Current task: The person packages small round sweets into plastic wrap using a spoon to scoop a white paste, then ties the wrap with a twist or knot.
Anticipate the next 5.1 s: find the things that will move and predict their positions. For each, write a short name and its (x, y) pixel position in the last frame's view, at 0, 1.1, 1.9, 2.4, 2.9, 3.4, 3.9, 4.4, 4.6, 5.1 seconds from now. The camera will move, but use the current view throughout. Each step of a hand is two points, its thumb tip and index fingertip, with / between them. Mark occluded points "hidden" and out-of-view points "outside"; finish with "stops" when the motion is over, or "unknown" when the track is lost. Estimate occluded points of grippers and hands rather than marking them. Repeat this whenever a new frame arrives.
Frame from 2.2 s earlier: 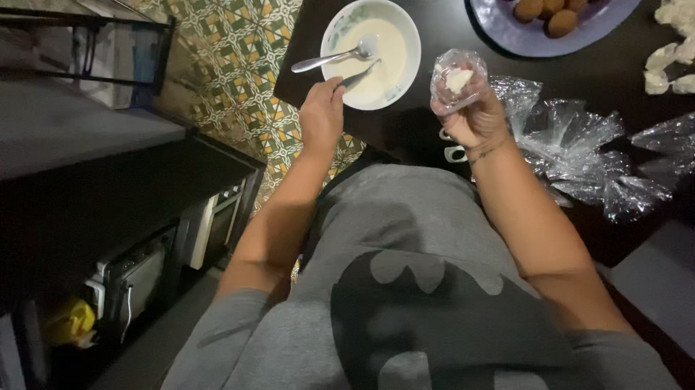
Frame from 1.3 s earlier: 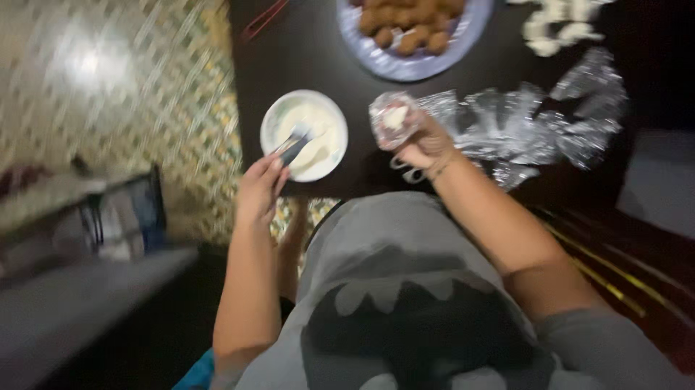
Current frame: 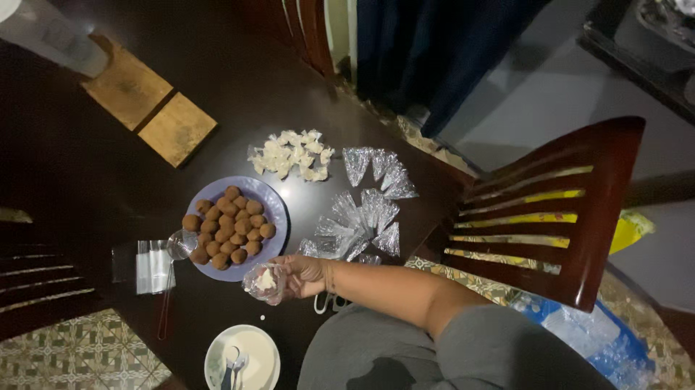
clear plastic bag with white paste: (265, 282) (247, 305) (250, 321) (254, 320) (254, 318) (258, 308) (264, 312) (274, 317) stops
right hand: (279, 264)/(256, 271) (255, 292)/(243, 296) (254, 309)/(241, 315) (259, 307)/(245, 315) (261, 305)/(246, 312) (262, 297)/(249, 305) (269, 297)/(258, 309) (281, 303)/(267, 312) (283, 303)/(267, 311) (276, 306)/(264, 312)

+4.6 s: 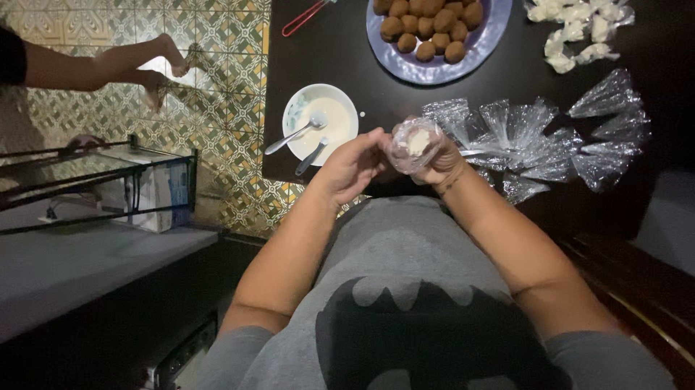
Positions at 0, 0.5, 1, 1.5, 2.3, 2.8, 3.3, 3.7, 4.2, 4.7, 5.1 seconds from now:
clear plastic bag with white paste: (416, 143) (417, 141) (412, 123) (417, 118) (422, 115) (425, 110) (420, 125) (420, 125) (420, 128) (416, 122) (424, 116)
left hand: (376, 133)/(388, 145) (399, 131)/(387, 132) (382, 120)/(393, 115) (415, 137)/(416, 120) (425, 123)/(418, 112) (418, 113)/(429, 105) (430, 140)/(431, 112) (428, 146)/(415, 124) (404, 125)/(408, 95) (387, 99)/(384, 68) (380, 84)/(372, 68)
right hand: (434, 138)/(406, 126) (430, 135)/(406, 125) (430, 122)/(429, 122) (440, 119)/(436, 108) (434, 116)/(435, 113) (426, 126)/(434, 113) (429, 130)/(434, 120) (431, 133)/(436, 124) (430, 136)/(436, 130) (435, 140)/(442, 133) (445, 131)/(452, 124)

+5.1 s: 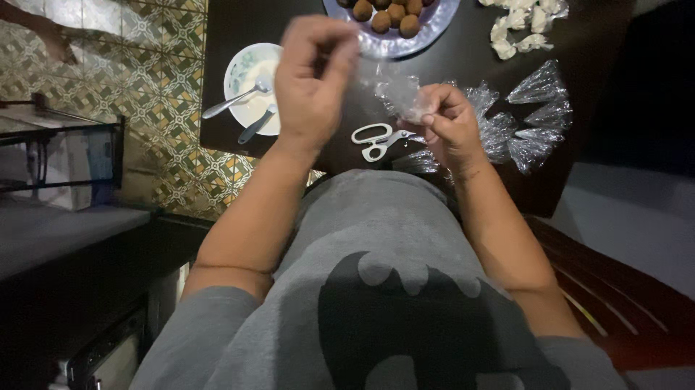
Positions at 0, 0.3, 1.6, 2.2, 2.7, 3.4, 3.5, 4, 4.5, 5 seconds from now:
clear plastic bag with white paste: (404, 100) (408, 101) (436, 92) (528, 131) (550, 119) (565, 144) (560, 145) (543, 131) (564, 115) (545, 120)
left hand: (362, 61)/(353, 43) (413, 115)/(399, 48) (460, 27)/(468, 37) (633, 64)/(625, 78) (653, 11)/(648, 14) (552, 122)/(568, 112) (540, 126)/(558, 117) (550, 120)/(555, 110) (558, 110)/(574, 74) (533, 125)/(556, 98)
right hand: (424, 116)/(431, 109) (424, 109)/(435, 106) (418, 117)/(410, 109) (507, 135)/(498, 133) (534, 139)/(519, 143) (564, 138)/(549, 132) (573, 135)/(563, 127) (525, 134)/(523, 128) (545, 125)/(557, 117) (539, 129)/(548, 127)

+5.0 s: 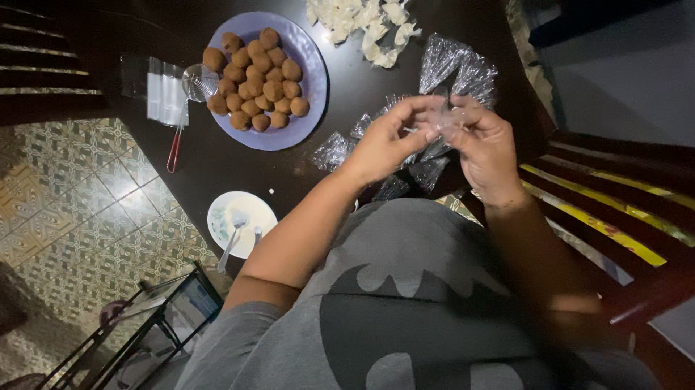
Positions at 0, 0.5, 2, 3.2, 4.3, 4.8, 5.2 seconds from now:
clear plastic bag with white paste: (444, 124) (437, 123) (437, 110) (440, 108) (437, 105) (435, 101) (428, 106)
left hand: (434, 136)/(439, 102) (431, 130)/(425, 120) (428, 109)/(424, 101) (436, 110)/(429, 104) (440, 117)/(428, 100) (428, 93)/(424, 88) (423, 86)/(422, 83)
right hand: (448, 131)/(451, 126) (443, 121)/(451, 112) (438, 110)/(444, 89) (441, 117)/(444, 111) (453, 106)/(451, 106) (442, 104)/(449, 88) (436, 103)/(430, 93)

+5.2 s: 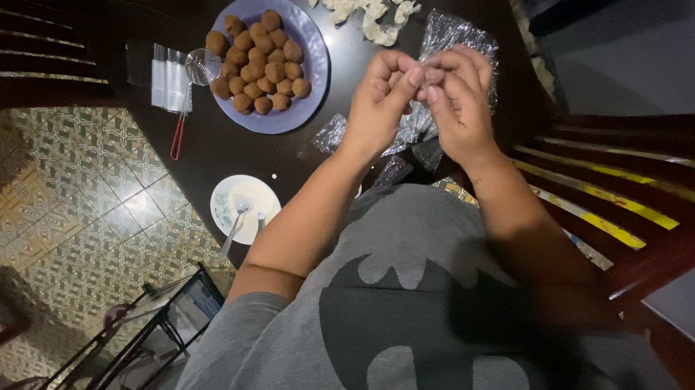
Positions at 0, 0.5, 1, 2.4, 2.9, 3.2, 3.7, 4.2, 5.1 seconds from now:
clear plastic bag with white paste: (424, 93) (423, 102) (416, 105) (404, 146) (424, 147) (431, 137) (430, 138) (432, 133) (429, 131)
white-handled scissors: (359, 185) (359, 185) (359, 185) (359, 185) (352, 157) (353, 155) (366, 165) (378, 159) (379, 161)
left hand: (417, 73)/(416, 70) (422, 69)/(421, 67) (394, 52)/(397, 52) (323, 76)/(332, 90) (350, 171)/(343, 166) (349, 183)/(338, 171) (360, 190)/(361, 172) (374, 186)/(375, 168) (380, 188)/(381, 179)
right hand: (431, 89)/(425, 80) (429, 95)/(418, 103) (422, 106)/(420, 124) (412, 156)/(414, 163) (424, 139)/(418, 139) (432, 126)/(427, 128) (426, 124)/(427, 121) (419, 135)/(424, 131) (415, 132)/(418, 129)

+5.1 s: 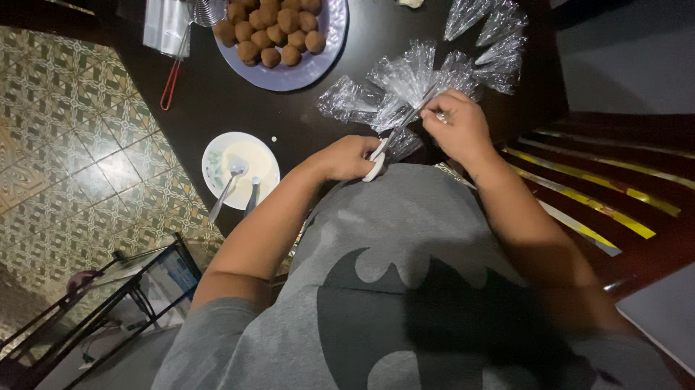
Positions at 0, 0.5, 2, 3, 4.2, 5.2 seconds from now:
clear plastic bag with white paste: (439, 115) (438, 112) (425, 4) hidden hidden hidden
white-handled scissors: (389, 141) (374, 124) (398, 121) stops
empty clear plastic bag: hidden hidden (147, 45) (174, 45) (345, 91) (354, 90)
stack of clear plastic bags: (167, 26) (167, 26) (167, 26) (167, 26) (240, 49) (227, 41)
left hand: (382, 171)/(383, 161) (361, 145)/(358, 128) (404, 2)/outside (193, 47)/(189, 50) (230, 60)/(218, 54) (211, 47)/(194, 41)
right hand: (424, 115)/(427, 111) (443, 93)/(436, 97) (424, 49)/(424, 18) (398, 72)/(394, 59) (381, 71)/(380, 66) (388, 70)/(388, 64)

